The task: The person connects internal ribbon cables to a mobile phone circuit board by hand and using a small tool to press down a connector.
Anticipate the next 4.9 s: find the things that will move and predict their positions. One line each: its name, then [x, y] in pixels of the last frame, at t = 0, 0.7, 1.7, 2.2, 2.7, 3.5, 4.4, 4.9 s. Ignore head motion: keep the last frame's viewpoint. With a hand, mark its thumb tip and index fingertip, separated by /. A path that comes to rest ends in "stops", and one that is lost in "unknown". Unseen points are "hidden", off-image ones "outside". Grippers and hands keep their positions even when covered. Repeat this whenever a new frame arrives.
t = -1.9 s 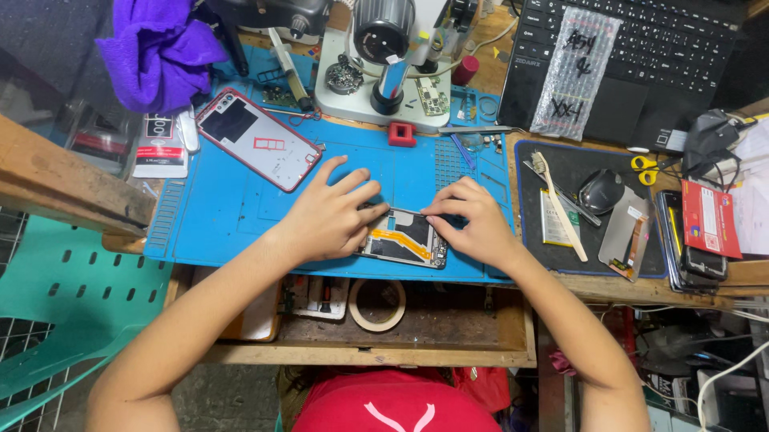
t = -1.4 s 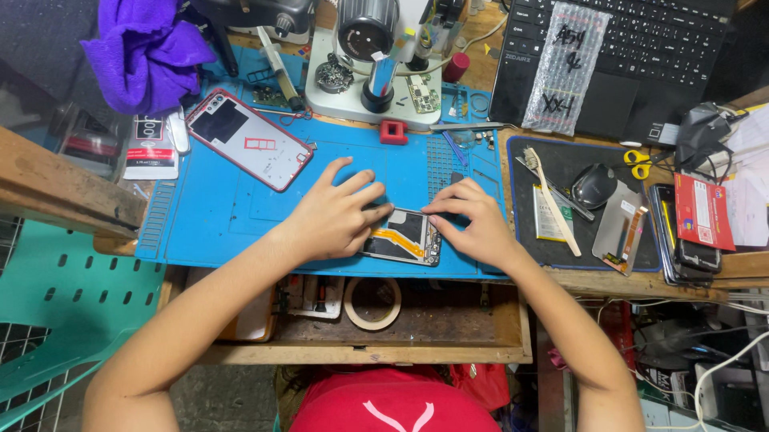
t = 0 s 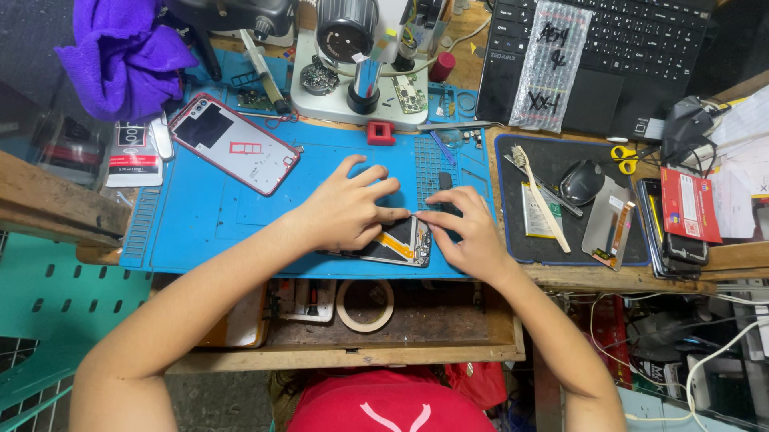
left hand: [377, 226]/[405, 214] [384, 229]/[412, 215] [385, 231]/[412, 216] [385, 229]/[413, 213] [386, 227]/[413, 214] [387, 260]/[419, 246] [386, 258]/[417, 244] [387, 257]/[418, 240]
right hand: [434, 227]/[419, 214] [436, 246]/[425, 237] [444, 248]/[423, 244] [447, 249]/[428, 243] [447, 252]/[425, 244] [441, 251]/[428, 243] [447, 246]/[432, 237] [448, 256]/[431, 248]

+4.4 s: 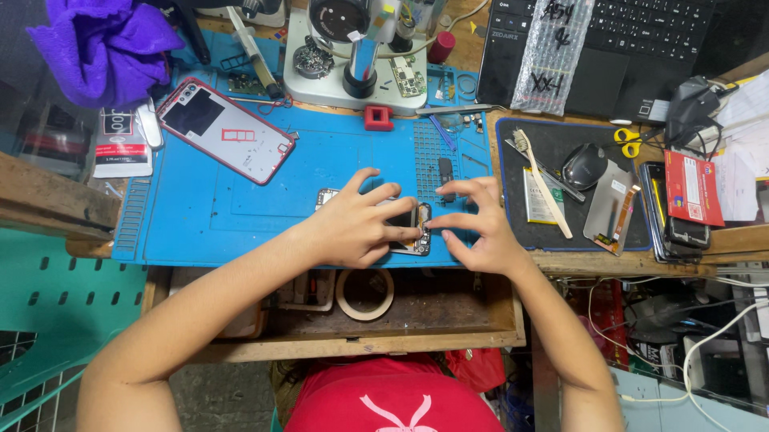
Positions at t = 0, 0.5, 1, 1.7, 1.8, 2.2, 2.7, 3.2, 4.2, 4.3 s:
right hand: [447, 235]/[433, 226] [449, 245]/[431, 237] [444, 250]/[426, 237] stops

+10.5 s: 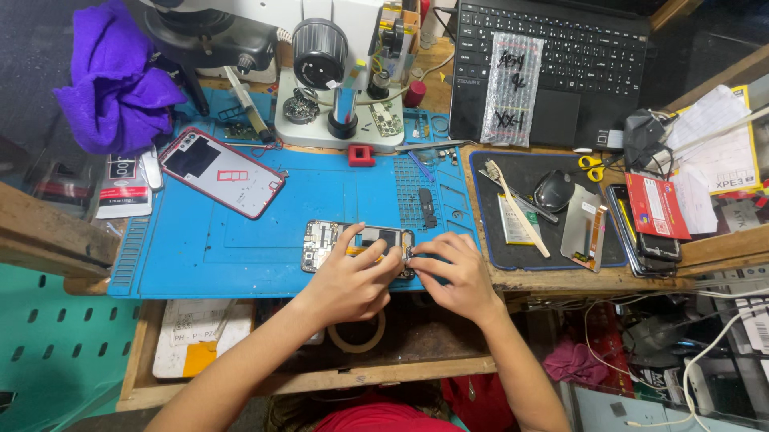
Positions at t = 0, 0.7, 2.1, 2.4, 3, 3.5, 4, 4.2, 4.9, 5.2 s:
left hand: [384, 289]/[398, 261] [385, 286]/[400, 256] [327, 285]/[336, 223] [326, 289]/[329, 233] [328, 268]/[328, 223] [333, 268]/[324, 235] [330, 248]/[326, 233] [329, 247]/[324, 231] [337, 259]/[322, 238] [336, 280]/[326, 237]
right hand: [419, 272]/[412, 262] [426, 260]/[422, 245] [439, 245]/[435, 176] [436, 241]/[433, 170] [447, 260]/[435, 198] [451, 257]/[445, 204] [450, 255]/[445, 205] [450, 253]/[446, 205] [445, 244]/[443, 202] [394, 299]/[394, 222]

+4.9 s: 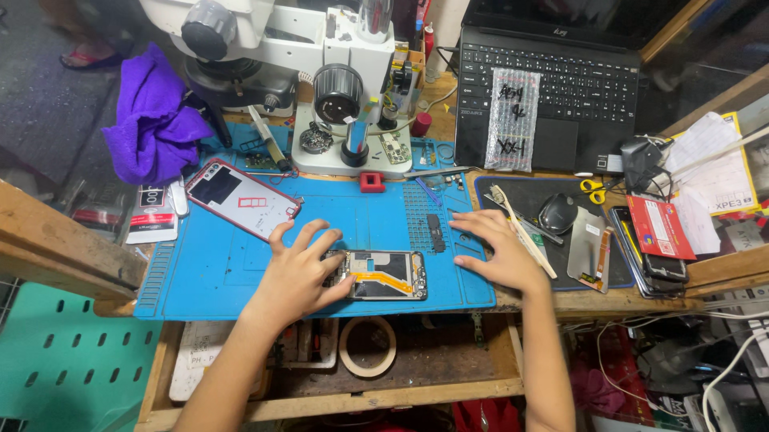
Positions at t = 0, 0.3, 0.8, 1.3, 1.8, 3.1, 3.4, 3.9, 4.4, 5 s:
left hand: [351, 280]/[337, 259] [351, 299]/[340, 258] [343, 315]/[353, 240] [345, 312]/[352, 231] [346, 311]/[353, 238] [338, 313]/[341, 250] stops
right hand: [455, 263]/[451, 223] [407, 317]/[405, 242] [409, 308]/[406, 241] [410, 305]/[415, 232] [410, 305]/[407, 241] [367, 295]/[353, 276] [364, 274]/[348, 273] [350, 280]/[345, 271] [360, 275]/[348, 273] [369, 279]/[351, 272]

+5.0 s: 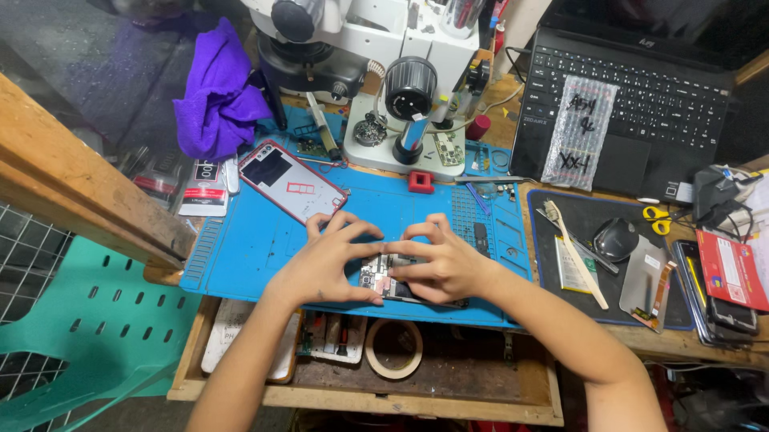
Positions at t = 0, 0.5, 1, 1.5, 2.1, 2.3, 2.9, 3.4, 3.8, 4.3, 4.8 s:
left hand: [379, 309]/[385, 253] [378, 310]/[380, 255] [386, 286]/[387, 259] [388, 278]/[387, 247] [385, 274]/[384, 243] stops
right hand: [412, 282]/[395, 274] [409, 285]/[408, 285] [406, 284]/[391, 280] [400, 263]/[397, 254] [395, 268]/[399, 246] [396, 269]/[398, 247] [397, 268]/[399, 248] [396, 271]/[405, 252] [398, 272]/[400, 252] [401, 275]/[397, 258] [403, 279]/[398, 274]

